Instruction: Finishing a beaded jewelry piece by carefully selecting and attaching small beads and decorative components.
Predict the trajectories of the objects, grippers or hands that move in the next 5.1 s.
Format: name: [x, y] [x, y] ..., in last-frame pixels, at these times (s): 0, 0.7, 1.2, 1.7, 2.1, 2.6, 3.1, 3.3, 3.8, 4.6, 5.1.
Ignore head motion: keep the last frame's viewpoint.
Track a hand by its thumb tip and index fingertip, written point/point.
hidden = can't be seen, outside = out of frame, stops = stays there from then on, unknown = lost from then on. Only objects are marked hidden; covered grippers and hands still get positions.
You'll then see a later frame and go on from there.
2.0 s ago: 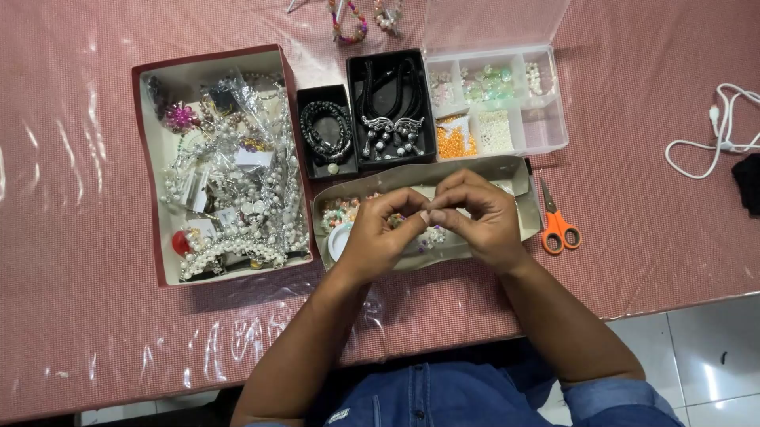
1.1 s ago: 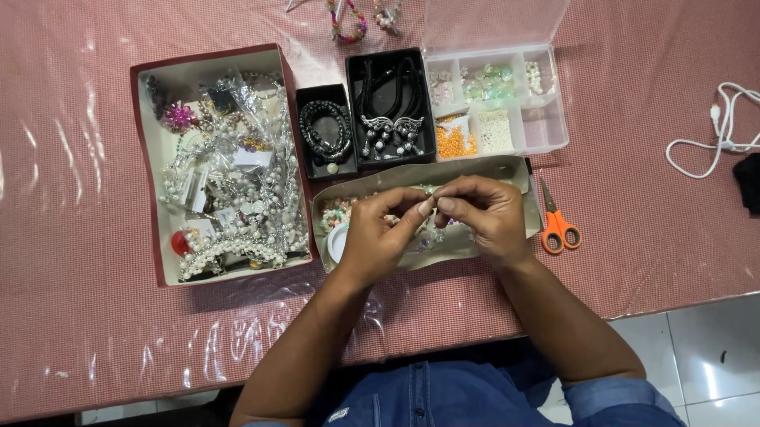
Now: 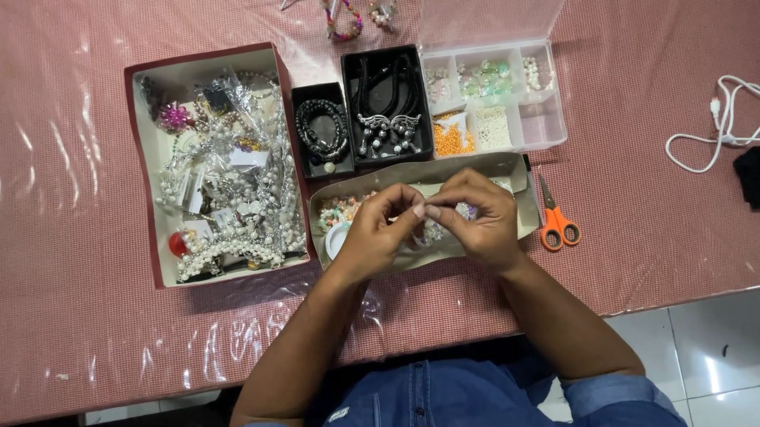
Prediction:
right hand: [427, 210]/[430, 204] [426, 206]/[433, 206] [427, 208]/[428, 209] [423, 214]/[429, 211] [422, 213]/[428, 211] [424, 209]/[427, 211] [422, 211]/[424, 218] [425, 212]/[426, 213] [426, 209]/[427, 209] [428, 204]/[432, 200] [423, 203]/[433, 197]

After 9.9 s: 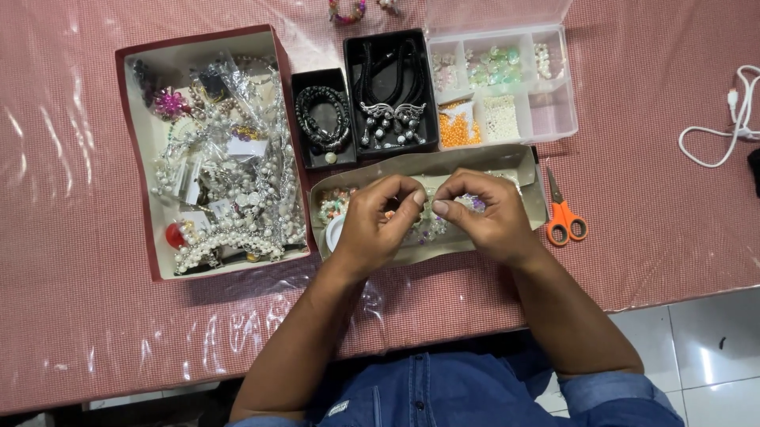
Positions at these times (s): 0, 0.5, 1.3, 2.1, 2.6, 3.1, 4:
right hand: [432, 204]/[435, 205] [428, 202]/[435, 187] [425, 203]/[426, 207] [430, 204]/[432, 216] [451, 189]/[440, 196] [429, 202]/[436, 191] [432, 196]/[439, 191]

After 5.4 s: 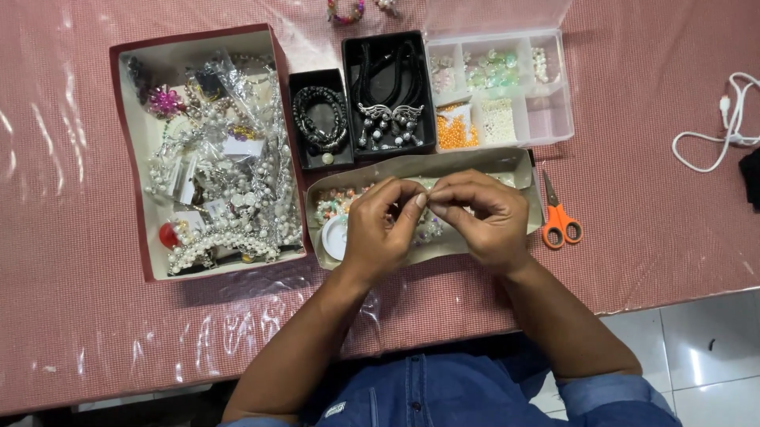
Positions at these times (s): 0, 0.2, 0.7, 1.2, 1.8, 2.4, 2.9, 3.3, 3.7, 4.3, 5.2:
left hand: [422, 195]/[426, 200] [423, 194]/[428, 199] [427, 200]/[430, 200] [435, 200]/[439, 200] [432, 198]/[434, 200] [432, 201]/[434, 202] [431, 200]/[432, 199] [429, 197]/[430, 196] [424, 198]/[428, 200] [423, 197]/[429, 200] [413, 190]/[421, 184]
right hand: [428, 206]/[433, 195] [434, 198]/[440, 180] [430, 195]/[440, 184] [432, 196]/[441, 191] [430, 195]/[431, 188] [433, 195]/[432, 197] [432, 195]/[435, 200] [434, 192]/[441, 186] [430, 194]/[427, 192] stops

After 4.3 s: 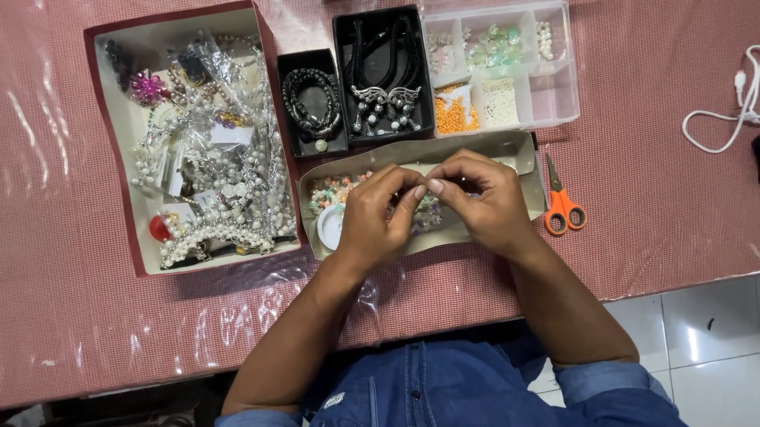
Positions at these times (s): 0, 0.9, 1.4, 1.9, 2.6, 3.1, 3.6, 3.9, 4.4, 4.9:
left hand: [422, 185]/[428, 188] [411, 178]/[419, 170] [421, 183]/[419, 168] [430, 191]/[423, 170] [424, 185]/[418, 171] [429, 189]/[426, 174] [432, 194]/[425, 173] [429, 187]/[424, 176] [421, 182]/[422, 165] [413, 183]/[419, 161]
right hand: [429, 179]/[427, 180] [425, 182]/[426, 186] [425, 179]/[425, 184] [431, 175]/[431, 177] [431, 180]/[434, 185] [431, 180]/[433, 184] [438, 175]/[436, 181] [433, 178]/[432, 184] [438, 174]/[436, 180] [446, 174]/[443, 179]

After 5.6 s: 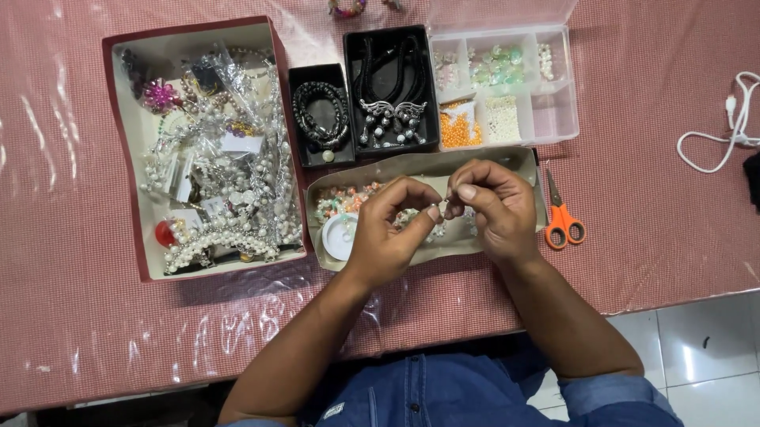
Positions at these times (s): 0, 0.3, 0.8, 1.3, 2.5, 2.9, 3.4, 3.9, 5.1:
left hand: [439, 209]/[441, 200] [443, 212]/[438, 200] [446, 212]/[448, 198] [447, 214]/[446, 209] [440, 206]/[434, 197] [441, 201]/[433, 204] [426, 190]/[430, 203] [433, 198]/[429, 197] [423, 201]/[423, 206]
right hand: [464, 187]/[460, 193] [463, 187]/[460, 190] [461, 188]/[456, 189] [458, 191]/[453, 193] [463, 188]/[459, 190] [462, 187]/[459, 189] [453, 195]/[450, 198] [447, 202]/[446, 207] [464, 195]/[459, 198]

